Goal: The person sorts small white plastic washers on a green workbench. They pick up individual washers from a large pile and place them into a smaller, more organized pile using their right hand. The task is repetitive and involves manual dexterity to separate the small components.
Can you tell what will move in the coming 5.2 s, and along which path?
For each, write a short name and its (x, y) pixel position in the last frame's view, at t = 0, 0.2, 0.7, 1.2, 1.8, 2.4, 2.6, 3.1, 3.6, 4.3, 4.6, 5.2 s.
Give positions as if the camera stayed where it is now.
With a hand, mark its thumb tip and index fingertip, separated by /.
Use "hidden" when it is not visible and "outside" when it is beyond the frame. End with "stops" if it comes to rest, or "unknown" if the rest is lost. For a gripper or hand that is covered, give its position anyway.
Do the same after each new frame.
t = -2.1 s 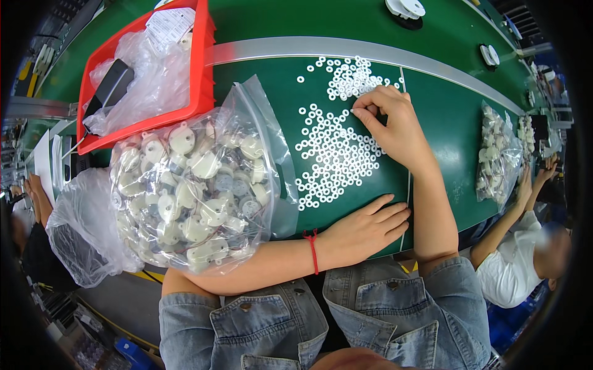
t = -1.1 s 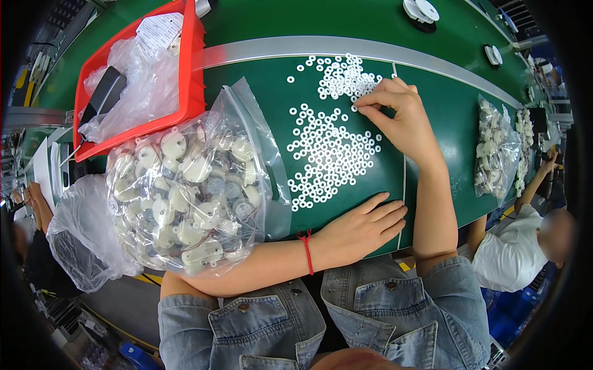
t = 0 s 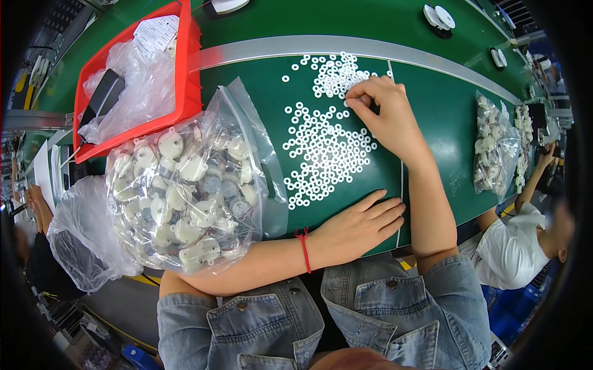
small white plastic washer: (347, 103) (345, 117) (345, 117) (345, 117) (345, 117) hidden hidden hidden hidden hidden hidden hidden
small white plastic washer: hidden (360, 96) (356, 105) (351, 118) (351, 118) (351, 118) (351, 118) (351, 118) (351, 118) (351, 118) hidden hidden
small white plastic washer: hidden hidden hidden (362, 100) (368, 112) (374, 135) stops
small white plastic washer: hidden hidden hidden hidden hidden hidden (366, 97) (363, 103) (361, 116) (361, 116) hidden hidden
small white plastic washer: hidden hidden hidden hidden hidden hidden hidden hidden (373, 96) (367, 109) (362, 128) hidden
right hand: (350, 104)/(353, 102) (362, 98)/(364, 97) (361, 105)/(362, 104) (366, 104)/(370, 103) (373, 118)/(373, 109) (373, 111)/(372, 104) (371, 102)/(370, 95) (367, 103)/(370, 100) (378, 100)/(379, 94) (374, 108)/(371, 103) (365, 103)/(365, 95) (358, 101)/(361, 94)

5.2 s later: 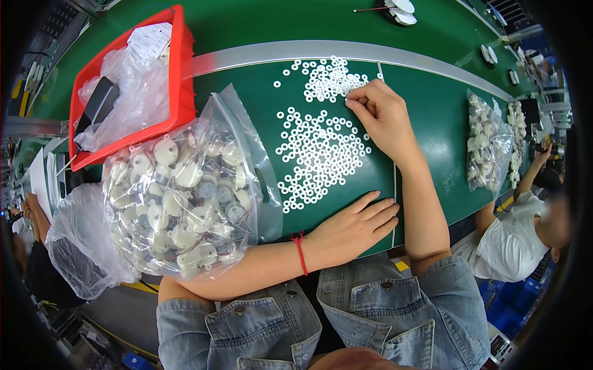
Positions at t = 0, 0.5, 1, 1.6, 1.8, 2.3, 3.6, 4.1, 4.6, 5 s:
small white plastic washer: (347, 100) (344, 111) (342, 120) (342, 120) (342, 120) (342, 120) hidden hidden hidden hidden
small white plastic washer: hidden hidden (354, 97) (349, 119) (349, 121) (349, 121) hidden hidden hidden hidden
small white plastic washer: hidden hidden hidden hidden (362, 92) (356, 98) (349, 110) stops
small white plastic washer: hidden hidden hidden hidden hidden hidden (361, 90) (356, 109) (354, 124) (354, 124)
small white plastic washer: hidden hidden hidden hidden hidden hidden hidden hidden (374, 88) (369, 108)
right hand: (349, 104)/(352, 97) (350, 111)/(350, 108) (358, 102)/(358, 96) (360, 111)/(358, 109) (365, 100)/(364, 95) (361, 99)/(362, 96) (366, 94)/(366, 90) (365, 107)/(364, 105) (374, 94)/(374, 87) (374, 99)/(372, 95)

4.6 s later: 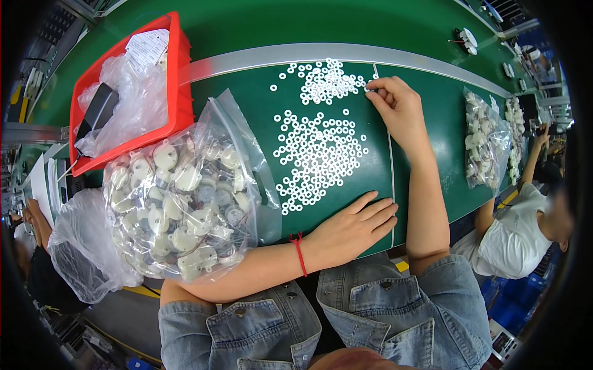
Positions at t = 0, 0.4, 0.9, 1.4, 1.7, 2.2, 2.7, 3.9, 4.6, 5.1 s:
small white plastic washer: (367, 89) (363, 109) (363, 109) (363, 109) (363, 109) (363, 109) hidden hidden hidden hidden
small white plastic washer: hidden hidden (371, 88) (372, 93) (361, 118) (358, 129) hidden hidden hidden hidden
right hand: (371, 94)/(371, 88) (371, 100)/(368, 96) (376, 94)/(376, 86) (377, 94)/(377, 92) (371, 112)/(368, 108) (360, 99)/(358, 90) (368, 107)/(364, 103) (363, 92)/(363, 89) (352, 102)/(349, 94) (353, 102)/(353, 98)

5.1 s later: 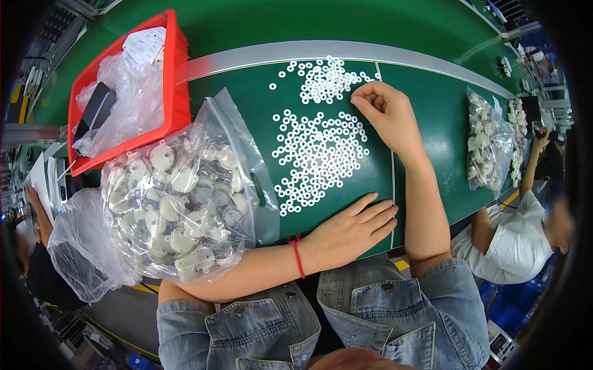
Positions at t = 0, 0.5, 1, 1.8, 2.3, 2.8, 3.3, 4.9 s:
right hand: (354, 101)/(355, 96) (353, 103)/(352, 96) (346, 102)/(345, 94) (348, 104)/(345, 98) (345, 103)/(346, 98) (343, 98)/(346, 95) (348, 97)/(347, 94) (331, 108)/(331, 101)

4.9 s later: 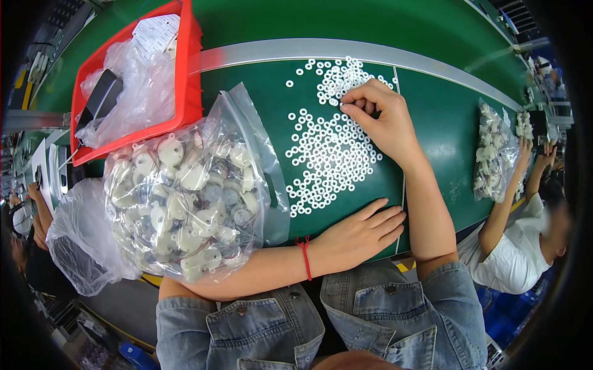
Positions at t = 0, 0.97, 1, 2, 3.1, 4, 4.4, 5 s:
right hand: (346, 109)/(346, 102) (340, 101)/(342, 97) (342, 101)/(343, 97) (347, 104)/(344, 101) (335, 98)/(327, 97) (359, 100)/(348, 93) (341, 99)/(336, 92) (343, 103)/(342, 101)

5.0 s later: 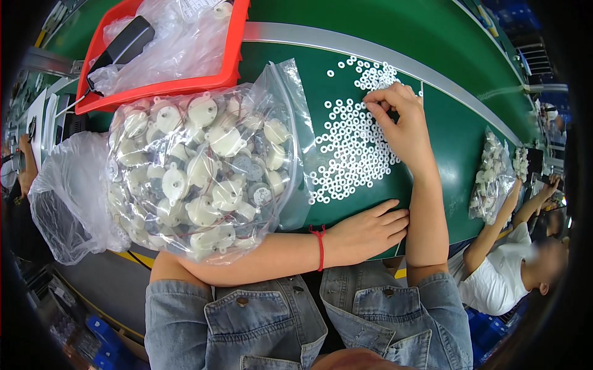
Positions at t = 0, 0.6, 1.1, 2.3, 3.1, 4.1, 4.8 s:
right hand: (371, 104)/(370, 102) (373, 105)/(369, 100) (378, 104)/(376, 99) (372, 98)/(373, 96) (382, 105)/(382, 101) (384, 112)/(386, 105) (388, 105)/(389, 101)

